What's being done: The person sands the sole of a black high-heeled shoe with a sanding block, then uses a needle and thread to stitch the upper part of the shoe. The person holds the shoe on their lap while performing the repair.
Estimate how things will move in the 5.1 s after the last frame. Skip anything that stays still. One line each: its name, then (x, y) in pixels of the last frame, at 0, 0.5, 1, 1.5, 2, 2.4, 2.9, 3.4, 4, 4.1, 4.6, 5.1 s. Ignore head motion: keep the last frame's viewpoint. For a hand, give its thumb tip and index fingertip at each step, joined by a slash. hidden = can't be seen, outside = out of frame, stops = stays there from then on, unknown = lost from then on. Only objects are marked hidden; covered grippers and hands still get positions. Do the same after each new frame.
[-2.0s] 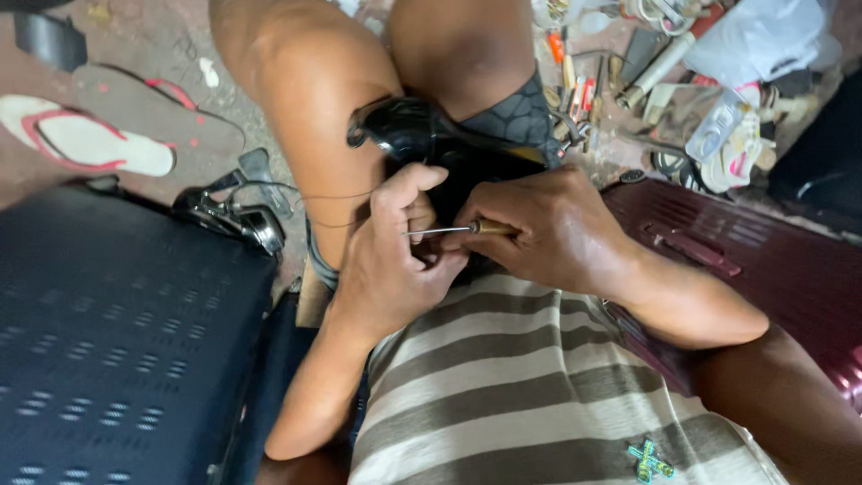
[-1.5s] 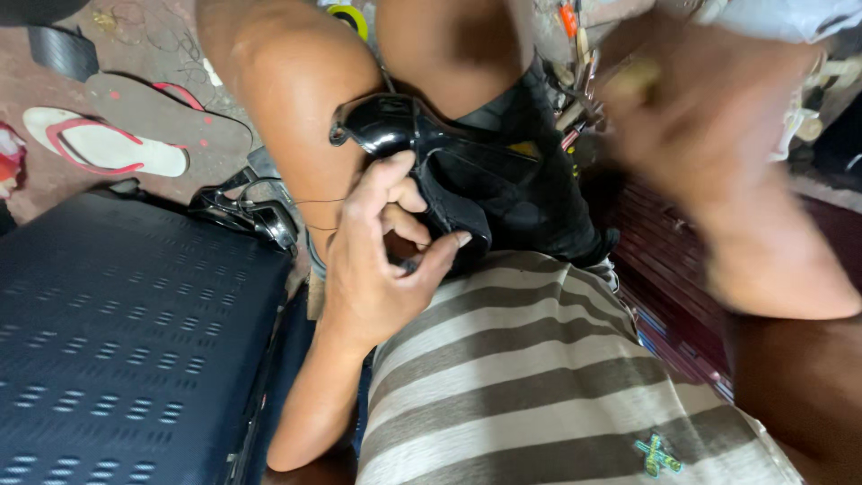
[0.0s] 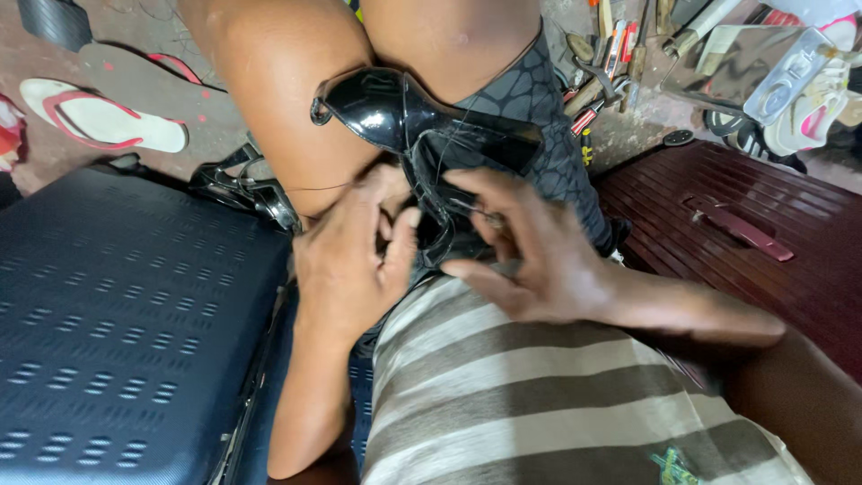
black high-heeled shoe: (428, 155) (426, 149) (426, 154) (420, 154) (415, 153) (409, 146) (416, 142) (425, 152) (420, 145) (419, 144) (433, 135) (432, 162)
wooden-handled stitching awl: (485, 216) (466, 191) (481, 201) (499, 212) (462, 214) (482, 193) (435, 213) (528, 197) (434, 212) (439, 207) (520, 131) (659, 252)
black thread: (330, 187) (348, 183) (309, 180) (311, 170) (367, 161) (363, 182) (314, 158) (315, 157) (307, 147) (307, 141) (478, 87) (365, 184)
left hand: (411, 209)/(395, 174) (303, 182)/(287, 238) (410, 187)/(388, 198) (404, 184)/(378, 216) (305, 222)/(339, 242) (401, 197)/(378, 188) (416, 201)/(395, 169) (422, 201)/(396, 189) (430, 207)/(377, 213) (432, 209)/(373, 218) (376, 192)/(346, 203) (450, 211)/(384, 161)
right hand: (454, 262)/(464, 173) (424, 221)/(431, 144) (508, 257)/(486, 166) (527, 236)/(480, 175) (506, 214)/(504, 192) (483, 209)/(485, 186) (484, 234)/(431, 183) (536, 174)/(538, 195) (438, 223)/(469, 213) (437, 219)/(469, 209) (480, 155)/(498, 181) (627, 265)/(637, 274)

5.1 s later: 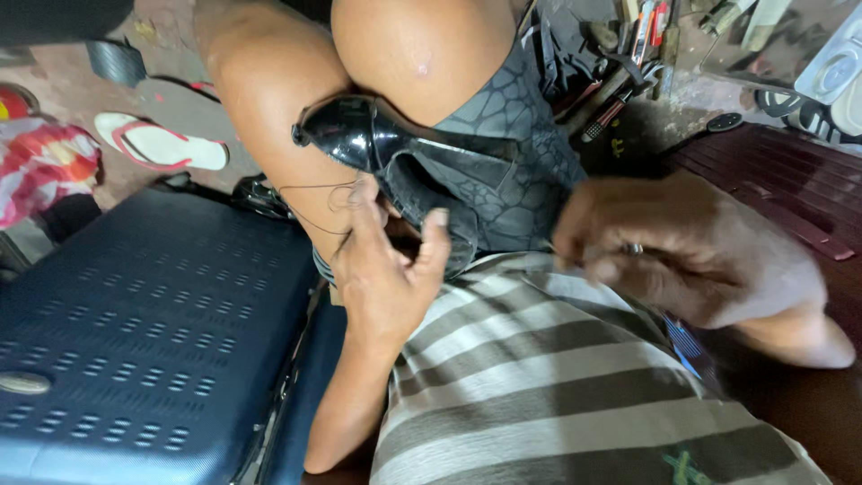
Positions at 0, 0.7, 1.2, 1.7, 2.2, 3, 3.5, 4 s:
black high-heeled shoe: (407, 168) (386, 198) (387, 206) (399, 187) (404, 181) stops
wooden-handled stitching awl: (633, 248) (566, 163) (507, 181) (458, 196) (427, 205) (425, 203) stops
black thread: (321, 195) (298, 190) (306, 174) (446, 62) stops
left hand: (437, 214)/(369, 169) (399, 235)/(373, 202) (398, 244)/(379, 208) (414, 231)/(380, 185) (427, 225)/(380, 169) (429, 221)/(383, 166) (430, 224)/(383, 166) (415, 246)/(386, 170)
right hand: (599, 262)/(614, 271) (591, 176)/(586, 164) (680, 109)/(676, 97) (476, 200)/(458, 188) (457, 212)/(448, 199) (449, 203)/(442, 190) (461, 198)/(447, 187) (463, 198)/(448, 182)

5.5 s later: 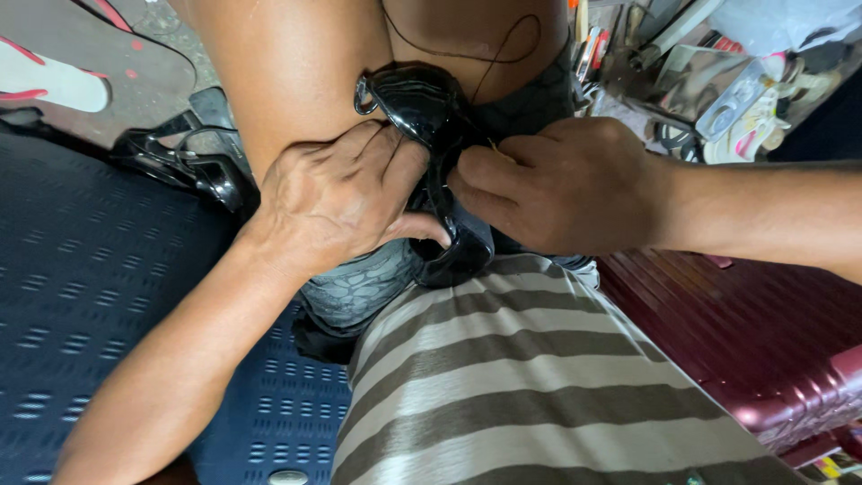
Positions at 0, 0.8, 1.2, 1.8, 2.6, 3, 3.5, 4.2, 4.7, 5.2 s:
black high-heeled shoe: (442, 155) (453, 170) (468, 172) (461, 165) (461, 165) (456, 163) (447, 157) (449, 156) stops
wooden-handled stitching awl: (496, 148) (506, 174) (524, 166) (507, 172) (502, 172) (490, 177) (491, 185) (523, 203) (600, 199) (600, 197)
black thread: (493, 61) (375, 155) (383, 156) (430, 175) (432, 184) (541, 51) (541, 51) (500, 44) (490, 189) (480, 183)
left hand: (448, 231)/(404, 158) (340, 196)/(335, 189) (452, 218)/(441, 175) (382, 185)/(408, 173) (421, 205)/(416, 197) (472, 218)/(422, 219) (456, 189)/(432, 201) (452, 194)/(434, 211) (425, 197)/(406, 196) (407, 172)/(394, 150)
right hand: (491, 198)/(465, 177) (522, 186)/(512, 163) (527, 180)/(522, 151) (515, 191)/(519, 161) (520, 184)/(514, 156) (524, 192)/(509, 167) (522, 192)/(538, 183) (574, 203)/(581, 195) (614, 236)/(594, 191) (614, 236)/(601, 196)

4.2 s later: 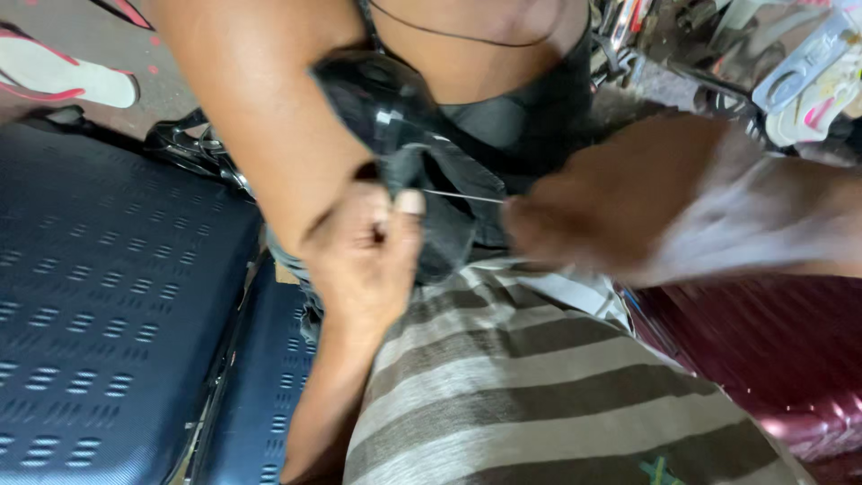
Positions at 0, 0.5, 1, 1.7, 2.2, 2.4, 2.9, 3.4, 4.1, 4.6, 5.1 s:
black high-heeled shoe: (420, 159) (419, 164) (420, 163) (438, 168) (438, 168) (438, 168) (438, 168) (438, 168) (430, 173) (401, 136) (423, 173)
wooden-handled stitching awl: (504, 202) (572, 198) (573, 196) (576, 209) (532, 157) (496, 91) (739, 187) (629, 225) (729, 81) (433, 213) (459, 223)
black thread: (471, 38) (459, 192) (448, 185) (481, 46) (485, 48) (458, 65) (413, 181) (445, 159) (480, 134) (474, 123) (470, 114)
left hand: (425, 198)/(407, 215) (389, 204)/(369, 203) (371, 179)/(349, 159) (466, 200)/(457, 190) (397, 211)/(382, 205) (361, 226)/(350, 203) (342, 213)/(337, 183) (384, 208)/(385, 183) (462, 226)/(429, 146) (435, 222)/(350, 141) (456, 227)/(363, 144)
right hand: (556, 201)/(566, 192) (588, 237)/(565, 190) (589, 237)/(574, 195) (599, 242)/(588, 205) (531, 175)/(510, 144) (504, 113)/(486, 68) (700, 212)/(686, 197) (630, 250)/(628, 244) (685, 99)/(671, 103) (399, 218)/(395, 185) (792, 13)/(780, 23)

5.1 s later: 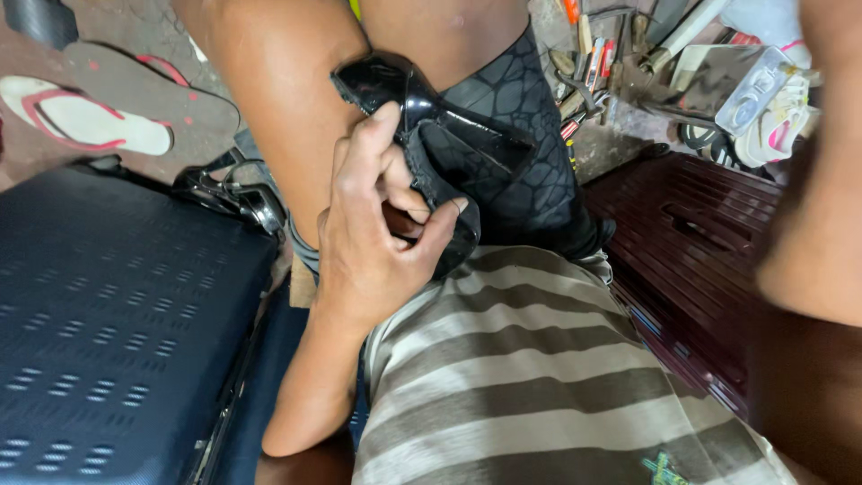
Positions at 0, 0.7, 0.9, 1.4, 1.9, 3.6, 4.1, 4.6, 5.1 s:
black high-heeled shoe: (428, 148) (442, 143) (443, 142) (430, 136) (431, 131) (441, 150) (435, 159) (436, 181) (428, 144)
wooden-handled stitching awl: (462, 195) (490, 210) (476, 193) (472, 195) (467, 188) hidden (326, 31) (437, 47) (605, 106)
black thread: (471, 124) (497, 42) (497, 42) (436, 53) (392, 178) (452, 81) (300, 178) (299, 179) (540, 190)
left hand: (460, 204)/(376, 116) (453, 199)/(359, 98) (421, 200)/(383, 135) (407, 179)/(402, 160) (361, 201)/(316, 244) (415, 174)/(395, 193) (411, 175)/(392, 192) (405, 174)/(384, 200) (387, 190)/(374, 178)
right hand: (751, 9)/(743, 18) (491, 220)/(487, 183) (485, 208)/(477, 154) (421, 243)/(442, 142) (422, 217)/(435, 147) unknown

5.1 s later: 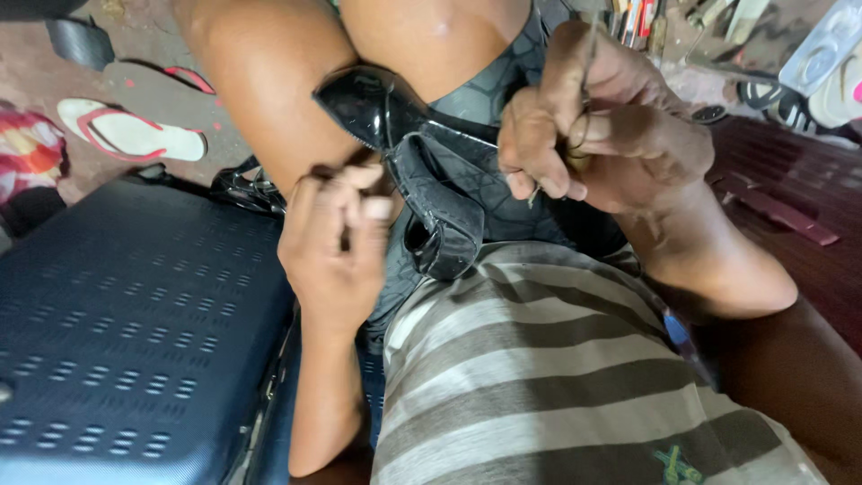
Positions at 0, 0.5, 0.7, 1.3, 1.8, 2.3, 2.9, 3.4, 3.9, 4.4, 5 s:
black high-heeled shoe: (411, 155) (411, 155) (411, 155) (416, 158) (414, 154) (421, 162) (413, 178) (409, 170) (413, 164) (412, 162) (395, 157)
wooden-handled stitching awl: (582, 115) (566, 99) (561, 119) (502, 145) hidden hidden (538, 179) (429, 186) (433, 176) (423, 176) (411, 172)
black thread: (533, 195) (490, 172) (455, 184) (454, 172) (341, 219) (312, 172) (307, 161) stops
left hand: (375, 204)/(362, 194) (358, 210)/(342, 213) (372, 200)/(365, 194) (405, 196)/(367, 199) (260, 183)/(256, 184) (439, 202)/(382, 157) (416, 215)/(384, 188) (432, 209)/(387, 165) (435, 208)/(391, 160) (423, 242)/(383, 158) (428, 237)/(363, 145)
right hand: (586, 124)/(578, 127) (557, 122)/(546, 124) (539, 136)/(536, 142) (466, 162)/(482, 157) (563, 111)/(562, 111) (645, 109)/(634, 105) (536, 162)/(521, 156) (458, 193)/(455, 178) (462, 181)/(457, 166) (464, 185)/(441, 165) (465, 175)/(421, 158)

